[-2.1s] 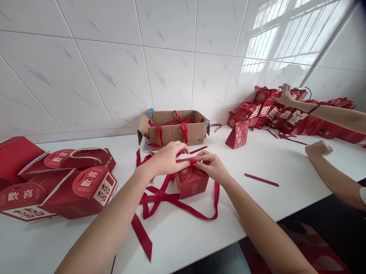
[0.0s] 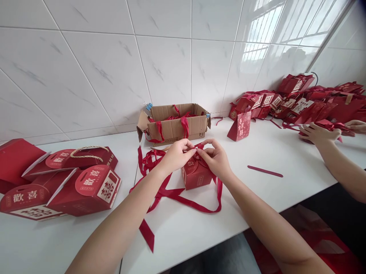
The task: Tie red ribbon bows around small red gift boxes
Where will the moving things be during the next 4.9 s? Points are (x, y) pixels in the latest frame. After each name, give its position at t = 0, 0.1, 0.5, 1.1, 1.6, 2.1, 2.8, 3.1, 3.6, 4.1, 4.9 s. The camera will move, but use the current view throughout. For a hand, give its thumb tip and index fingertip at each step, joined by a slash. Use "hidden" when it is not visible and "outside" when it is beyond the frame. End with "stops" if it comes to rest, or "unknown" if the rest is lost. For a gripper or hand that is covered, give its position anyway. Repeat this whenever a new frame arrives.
red bow ribbon: (197, 150) (197, 150) (195, 152) (196, 152) (198, 150) (196, 151) (197, 153) (199, 158) stops
left hand: (197, 149)/(195, 151) (198, 152)/(195, 150) (196, 153)/(193, 150) (196, 152)/(195, 150) (196, 153)/(195, 154) (196, 153)/(195, 154) (195, 152)/(196, 153) (198, 158)/(200, 159) (197, 159)/(198, 160) (196, 158)/(195, 161) (195, 156)/(194, 159)
right hand: (198, 150)/(201, 148) (197, 150)/(199, 151) (194, 156)/(195, 155) (198, 153)/(195, 159) (199, 148)/(194, 153) (198, 151)/(193, 154) (206, 158)/(200, 155) (215, 161)/(201, 160) (223, 143)/(219, 145) (206, 154)/(200, 151) (212, 159)/(197, 169)

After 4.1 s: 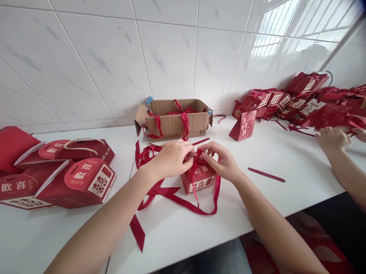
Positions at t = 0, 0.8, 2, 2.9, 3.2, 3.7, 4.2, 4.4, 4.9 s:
left hand: (193, 158)/(191, 160) (192, 155)/(191, 159) (195, 161)/(190, 162) (199, 154)/(195, 163) (199, 154)/(190, 161) (197, 155)/(187, 161) (200, 159)/(187, 165) (200, 158)/(189, 166) (202, 159)/(186, 165)
right hand: (204, 154)/(198, 150) (210, 159)/(193, 169) (205, 162)/(193, 172) (206, 161)/(194, 173) (207, 161)/(195, 174) (208, 161)/(196, 162) (204, 163)/(208, 164) (206, 160)/(212, 163) (204, 180)/(213, 181)

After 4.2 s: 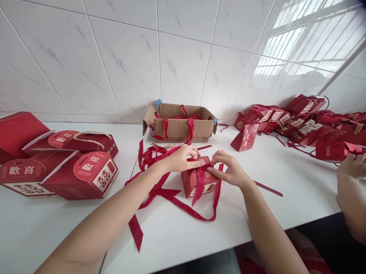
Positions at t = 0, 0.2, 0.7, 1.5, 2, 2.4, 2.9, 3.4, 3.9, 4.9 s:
left hand: (206, 163)/(192, 167) (207, 163)/(194, 169) (208, 163)/(191, 168) (206, 160)/(198, 168) (204, 158)/(199, 167) (202, 161)/(188, 166) (201, 155)/(193, 164) (200, 155)/(191, 164) (201, 152)/(203, 160) (205, 158)/(189, 161)
right hand: (209, 168)/(212, 169) (211, 165)/(217, 169) (209, 184)/(216, 186) (210, 165)/(203, 163) (216, 165)/(200, 163) (214, 169)/(197, 167) (213, 168)/(214, 164) (215, 165)/(214, 162) (212, 163)/(207, 155) (214, 162)/(200, 162)

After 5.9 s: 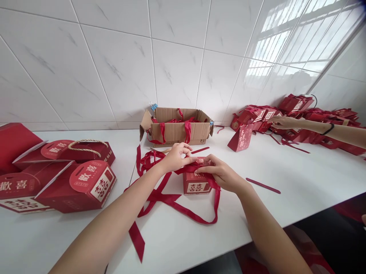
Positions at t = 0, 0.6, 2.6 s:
red bow ribbon: (196, 167) (200, 161) (203, 161)
left hand: (199, 159)/(187, 163) (196, 143)/(196, 149) (194, 162)/(177, 168)
right hand: (209, 169)/(195, 172) (214, 159)/(209, 155) (217, 163)/(212, 152)

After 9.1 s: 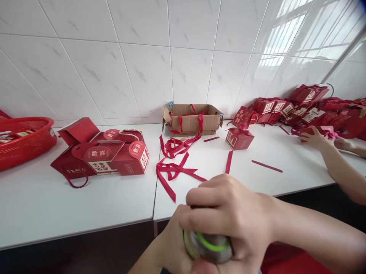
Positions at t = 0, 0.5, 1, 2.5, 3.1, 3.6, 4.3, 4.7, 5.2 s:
green thermos bottle: hidden (196, 207) (197, 207) (198, 198) (197, 198) (215, 239) hidden hidden (216, 233)
green and steel thermos lid: (213, 241) (204, 187) (211, 196) (208, 186) (233, 162) (242, 169) (238, 179) (240, 184) (254, 187)
right hand: (195, 267)/(186, 234) (184, 194)/(206, 187) (210, 212)/(199, 204) (213, 200)/(207, 191) (247, 176)/(227, 147) (254, 170)/(241, 167) (251, 189)/(235, 172) (254, 186)/(234, 181) (272, 181)/(241, 169)

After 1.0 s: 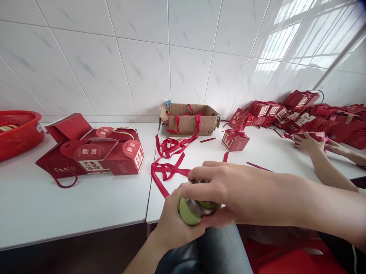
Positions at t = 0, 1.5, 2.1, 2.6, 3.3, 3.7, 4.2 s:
green thermos bottle: (190, 209) (191, 201) (191, 201) (208, 247) hidden hidden (209, 236)
green and steel thermos lid: (205, 199) (202, 189) (228, 165) (236, 172) (232, 182) (234, 186) (248, 190)
left hand: (203, 220)/(198, 193) (202, 212)/(197, 191) (201, 215)/(196, 194) (204, 231)/(222, 218) unknown
right hand: (203, 216)/(193, 207) (207, 204)/(201, 194) (242, 180)/(223, 149) (248, 173)/(235, 169) (244, 191)/(230, 174) (247, 188)/(228, 184) (265, 184)/(236, 172)

